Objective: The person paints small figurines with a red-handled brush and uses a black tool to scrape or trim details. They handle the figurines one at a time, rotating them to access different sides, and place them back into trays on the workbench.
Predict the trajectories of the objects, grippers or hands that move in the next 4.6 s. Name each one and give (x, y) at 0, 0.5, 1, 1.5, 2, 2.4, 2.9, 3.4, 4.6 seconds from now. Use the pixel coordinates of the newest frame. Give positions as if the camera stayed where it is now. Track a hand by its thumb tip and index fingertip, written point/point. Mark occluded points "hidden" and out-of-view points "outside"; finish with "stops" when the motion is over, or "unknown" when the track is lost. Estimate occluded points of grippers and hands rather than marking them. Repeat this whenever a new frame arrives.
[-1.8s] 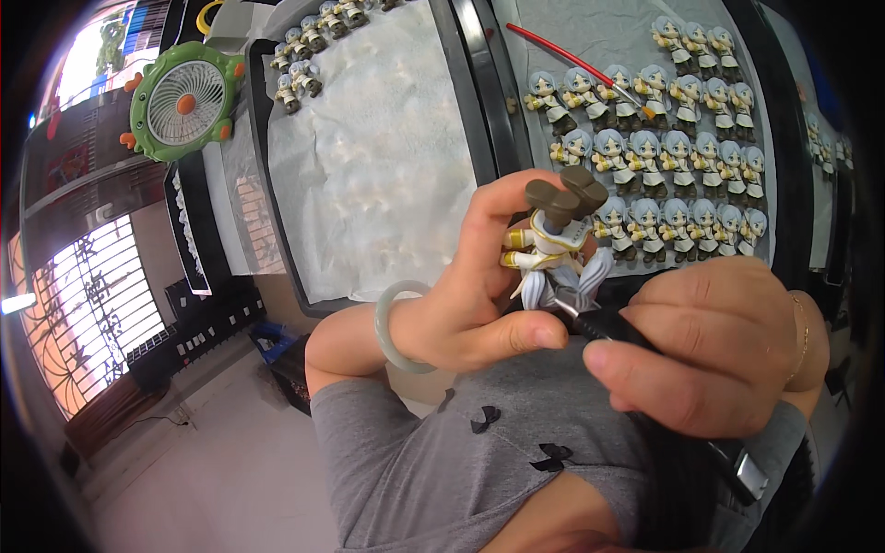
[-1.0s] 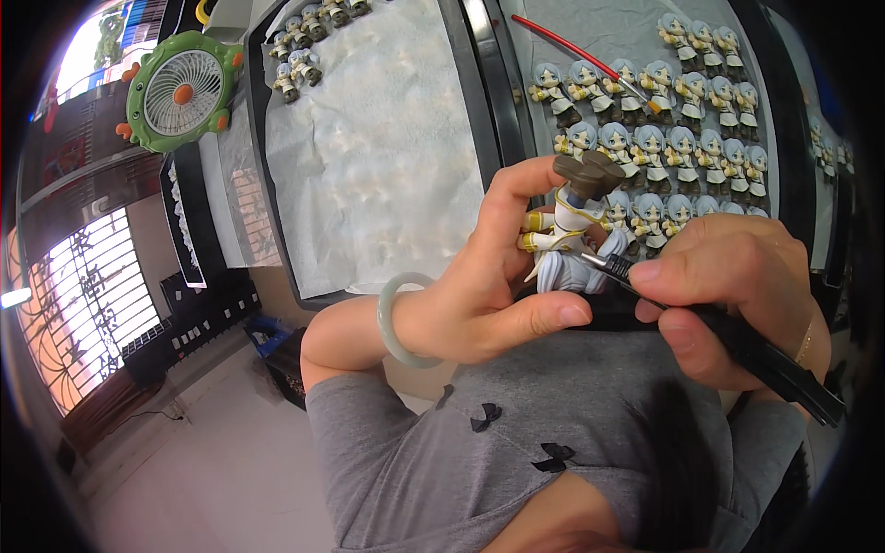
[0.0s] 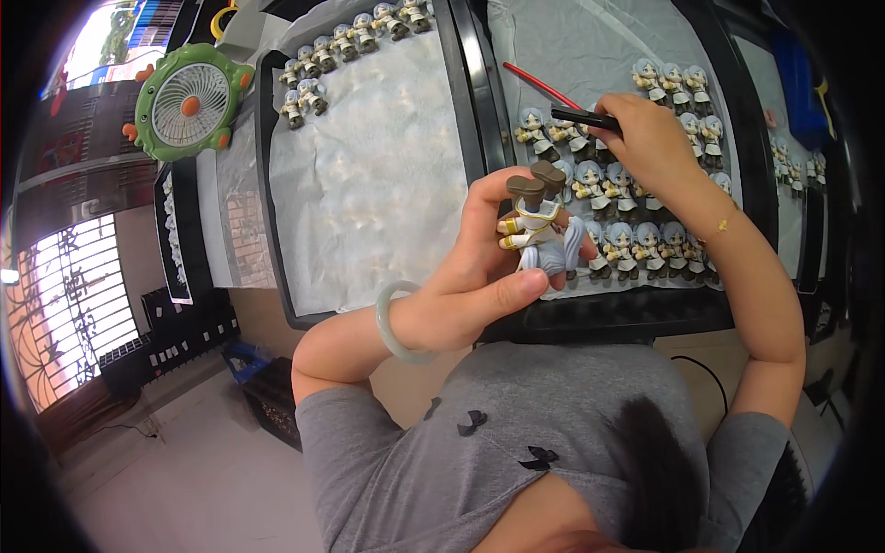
red-handled brush: (556, 95) (557, 96) (683, 250) (731, 235) (705, 276) (608, 87) (579, 140) stops
black utility knife: (597, 120) (599, 115) (671, 276) (772, 263) (682, 323) (636, 143) (655, 122) (578, 181) hidden
white-haired figurine: (542, 224) (532, 246) (519, 228) (513, 233) (531, 240) (517, 244) (522, 251) (626, 272) hidden
left hand: (546, 289)/(536, 170) (562, 298)/(523, 168) (569, 264)/(509, 178) (570, 266)/(520, 185) (569, 270)/(529, 191) (568, 282)/(525, 194) (557, 278)/(528, 216) (514, 226)/(543, 194) (508, 232)/(497, 172)
right hand: (603, 126)/(609, 116) (608, 124)/(613, 114) (602, 241)/(589, 229) (675, 242)/(653, 221) (625, 272)/(611, 265) (627, 155)/(638, 156) (618, 136)/(616, 144) (584, 251)/(597, 214) unknown

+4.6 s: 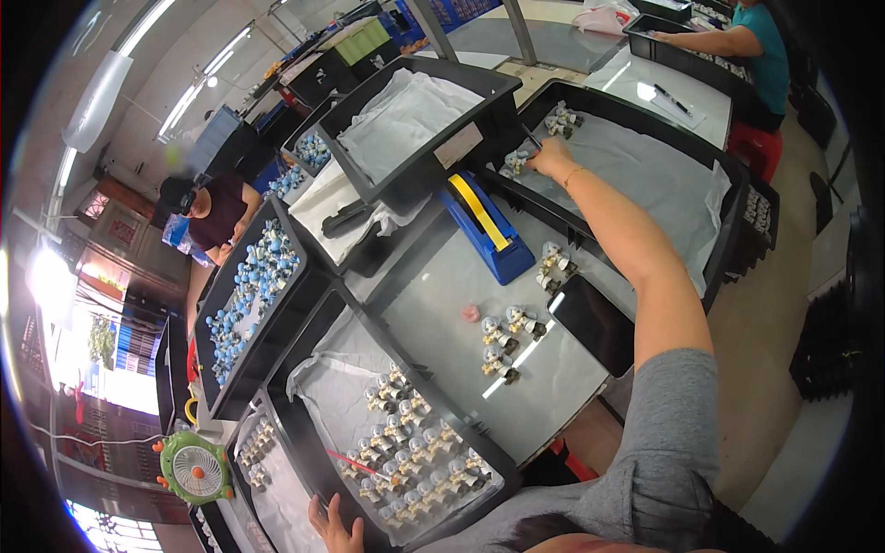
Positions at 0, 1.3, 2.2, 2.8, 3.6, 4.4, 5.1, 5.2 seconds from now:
black utility knife: (534, 141) (635, 66) (307, 477) (324, 482) (328, 483) (329, 503) (337, 509) (337, 509)
white-haired figurine: (519, 163) (549, 142) stops
white-haired figurine: (378, 401) (378, 401) (301, 510) (313, 533) (318, 531) (351, 526) stops
left hand: (362, 521)/(337, 498) (349, 461)/(335, 443) (295, 504)/(299, 480) outside/(291, 510) (339, 552)/(296, 510) (359, 537)/(329, 508) (365, 547)/(330, 513) (365, 544)/(325, 514)
right hand: (524, 167)/(535, 158) (605, 60)/(616, 77) (292, 479)/(296, 457) (313, 484)/(319, 470) (318, 485)/(323, 470) (325, 509)/(331, 498) (332, 518)/(338, 502) (335, 521)/(337, 504)

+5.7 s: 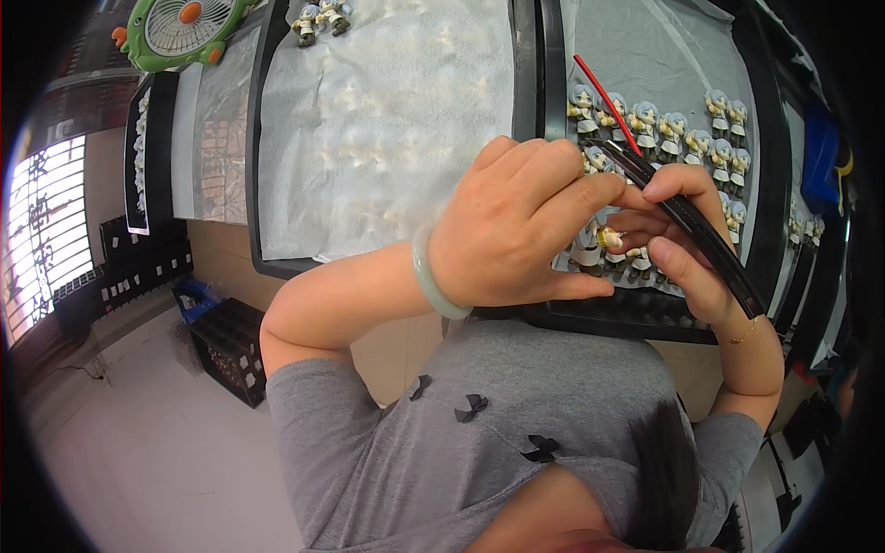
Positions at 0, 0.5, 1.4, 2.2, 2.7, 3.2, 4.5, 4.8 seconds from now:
black utility knife: (691, 221) (758, 189) (736, 188) (734, 185) (769, 195) (767, 192) (835, 187) (818, 211)
white-haired figurine: (595, 241) (607, 205) (347, 16) (341, 23) (369, 10) (367, 7) stops
white-haired figurine: (718, 109) (718, 109) (718, 109) (718, 109) (718, 109) (718, 109) (697, 69) (649, 176)
left hand: (593, 278)/(617, 185) (599, 280)/(602, 155) (332, 41)/outside (331, 32)/outside (337, 33)/outside (377, 27)/outside (708, 67)/(708, 57) (650, 235)/(680, 97)
right hand: (660, 244)/(644, 182) (736, 211)/(726, 133) (704, 189)/(716, 133) (700, 190)/(714, 131) (736, 206)/(738, 135) (736, 207)/(736, 131) unknown

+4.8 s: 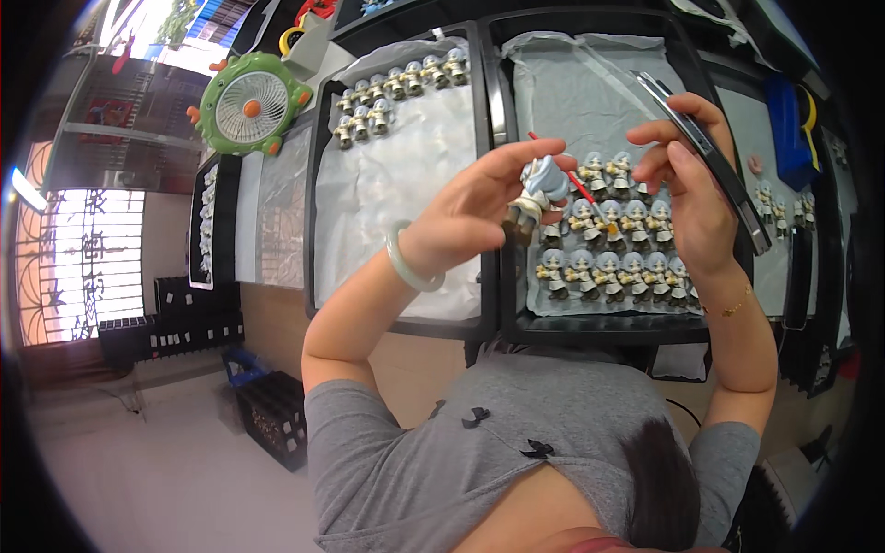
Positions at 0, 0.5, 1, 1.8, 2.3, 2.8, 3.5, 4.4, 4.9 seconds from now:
black utility knife: (711, 156) (684, 147) (672, 161) (617, 225) (606, 238) (650, 183) (613, 199) (585, 270) (603, 263)
white-haired figurine: (534, 198) (523, 230) (540, 243) (541, 244) (552, 249) (534, 235) (526, 250) (526, 270) (526, 284)
left hand: (512, 225)/(556, 138) (506, 294)/(527, 160) (524, 281)/(540, 191) (535, 278)/(541, 188) (550, 289)/(538, 210) (538, 280)/(527, 190) (514, 287)/(535, 218) (512, 286)/(536, 250) (516, 312)/(539, 256)
right hand: (682, 142)/(666, 99) (656, 143)/(645, 109) (634, 170)/(632, 124) (587, 238)/(587, 200) (577, 256)/(569, 213) (624, 181)/(620, 147) (637, 224)/(593, 135) (550, 293)/(588, 263) (547, 301)/(584, 271)

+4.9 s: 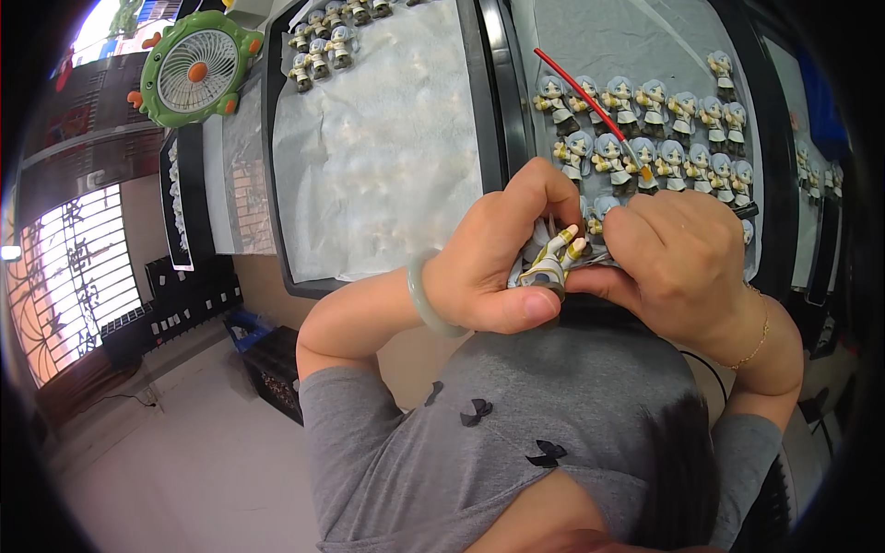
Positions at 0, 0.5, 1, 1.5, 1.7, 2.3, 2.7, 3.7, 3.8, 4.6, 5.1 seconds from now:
black utility knife: (657, 239) (654, 243) (609, 268) (647, 257) (645, 257) (646, 258) (646, 259) (669, 224) (668, 223) (620, 250) (607, 242)
white-haired figurine: (550, 257) (551, 259) (552, 277) (551, 278) (551, 277) (551, 280) (553, 278) (548, 270) (547, 270) (553, 262) (562, 259)
left hand: (546, 321)/(569, 220) (553, 318)/(568, 219) (546, 340)/(573, 237) (547, 351)/(572, 235) (553, 353)/(571, 235) stops
right hand: (579, 283)/(631, 247) (581, 285)/(632, 251) (578, 306)/(626, 264) (574, 301)/(636, 264) (577, 299)/(637, 266) (575, 304)/(635, 268) (575, 304)/(636, 267) (611, 272)/(615, 211) (611, 269)/(613, 210) (614, 264)/(627, 230) (612, 252)/(606, 235)

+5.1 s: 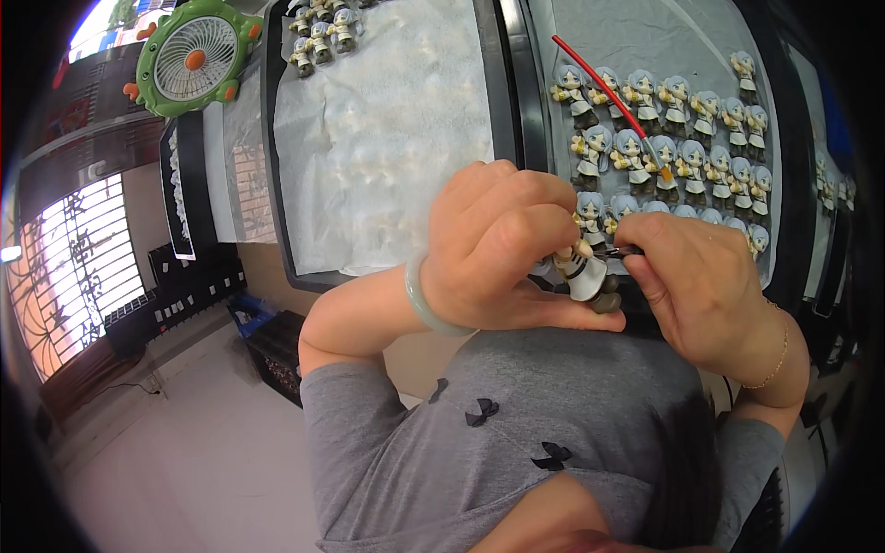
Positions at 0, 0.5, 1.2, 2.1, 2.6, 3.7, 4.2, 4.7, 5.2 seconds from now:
red-handled brush: (615, 100) (615, 100) (615, 100) (615, 100) (618, 100) (611, 133) (620, 142) stops
black utility knife: (631, 250) (621, 245) (630, 242) (617, 251) (653, 119) (653, 162) (630, 209) stops
white-haired figurine: (582, 267) (584, 262) (580, 265) (583, 270) (563, 203) (580, 223) stops
left hand: (587, 317)/(571, 222) (587, 312)/(573, 221) (591, 321)/(565, 221) (586, 318)/(567, 230) (597, 275)/(553, 155) (602, 281)/(576, 188) (600, 279)/(565, 192) stops
right hand: (635, 261)/(629, 243) (632, 257)/(627, 242) (630, 255)/(632, 242) (616, 265)/(628, 262) (643, 131)/(663, 125) (658, 167)/(662, 158) (639, 220)/(634, 194) (634, 225)/(633, 198) (634, 226)/(634, 193)

